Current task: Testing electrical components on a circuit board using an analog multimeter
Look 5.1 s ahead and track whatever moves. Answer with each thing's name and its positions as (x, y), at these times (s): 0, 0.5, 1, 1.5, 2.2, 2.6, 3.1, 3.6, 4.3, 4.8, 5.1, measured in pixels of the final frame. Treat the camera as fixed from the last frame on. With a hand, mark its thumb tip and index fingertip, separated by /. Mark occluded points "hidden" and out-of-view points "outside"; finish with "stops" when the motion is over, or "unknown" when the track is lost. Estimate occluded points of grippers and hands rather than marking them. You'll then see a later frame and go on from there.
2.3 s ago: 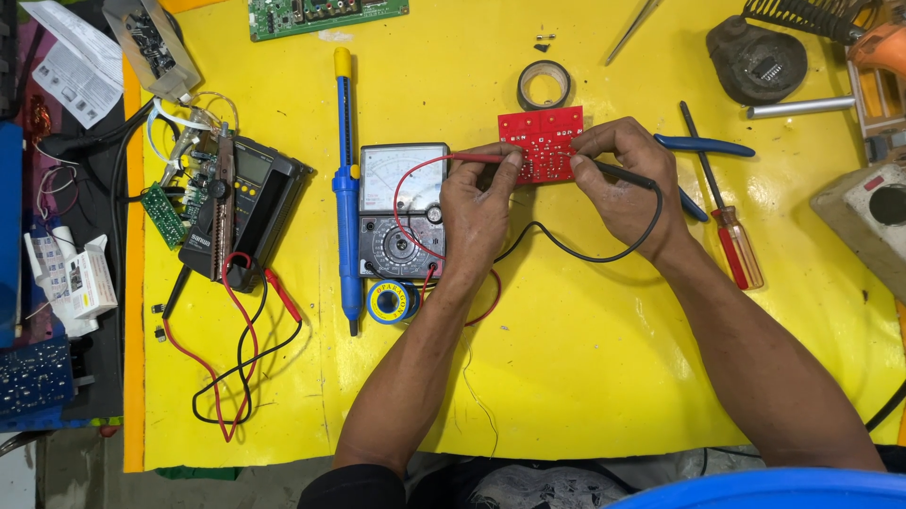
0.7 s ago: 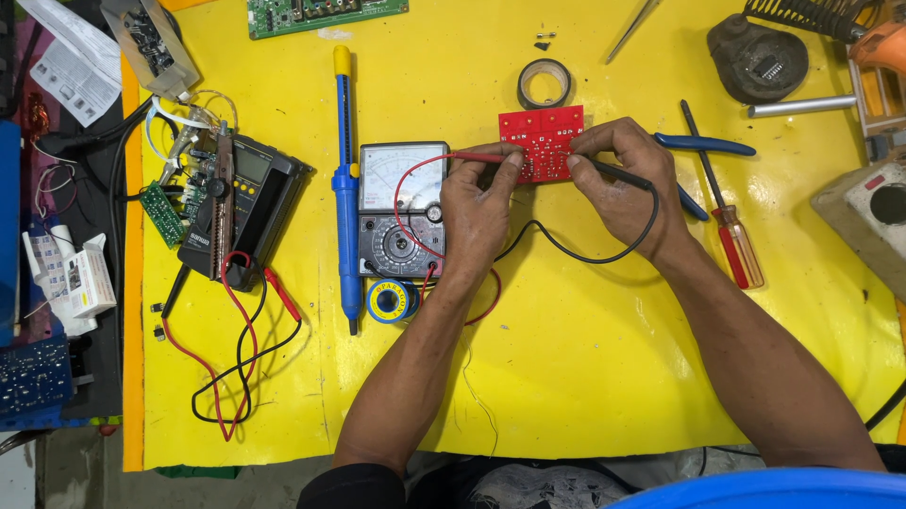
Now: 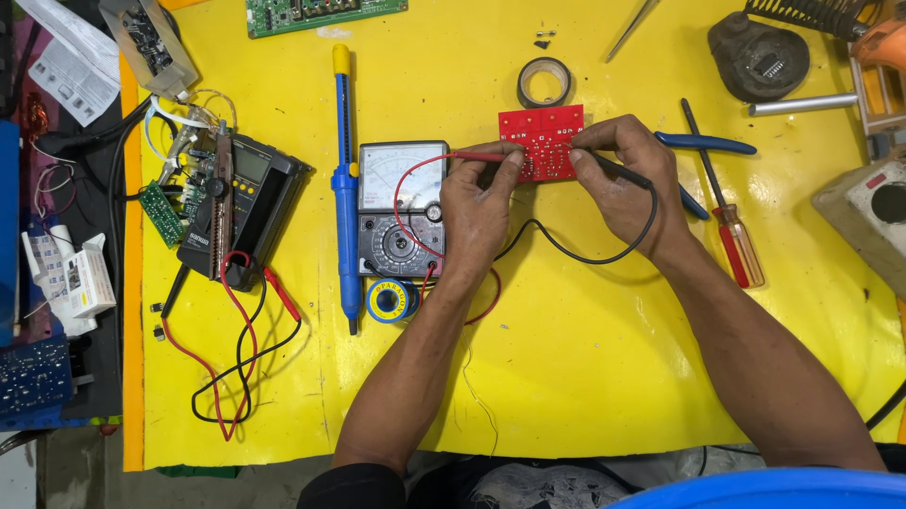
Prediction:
black multimeter probe: (624, 173) (623, 173) (623, 175) (615, 177) (613, 176) (613, 178) (613, 178) (614, 185) (606, 185) stops
right hand: (579, 154)/(579, 142) (575, 156)/(578, 146) (571, 159)/(577, 152) (563, 165)/(564, 155) (561, 163)/(565, 153) (561, 163)/(565, 153) (561, 166)/(565, 156) (558, 175)/(562, 167) (550, 179)/(550, 169) stops

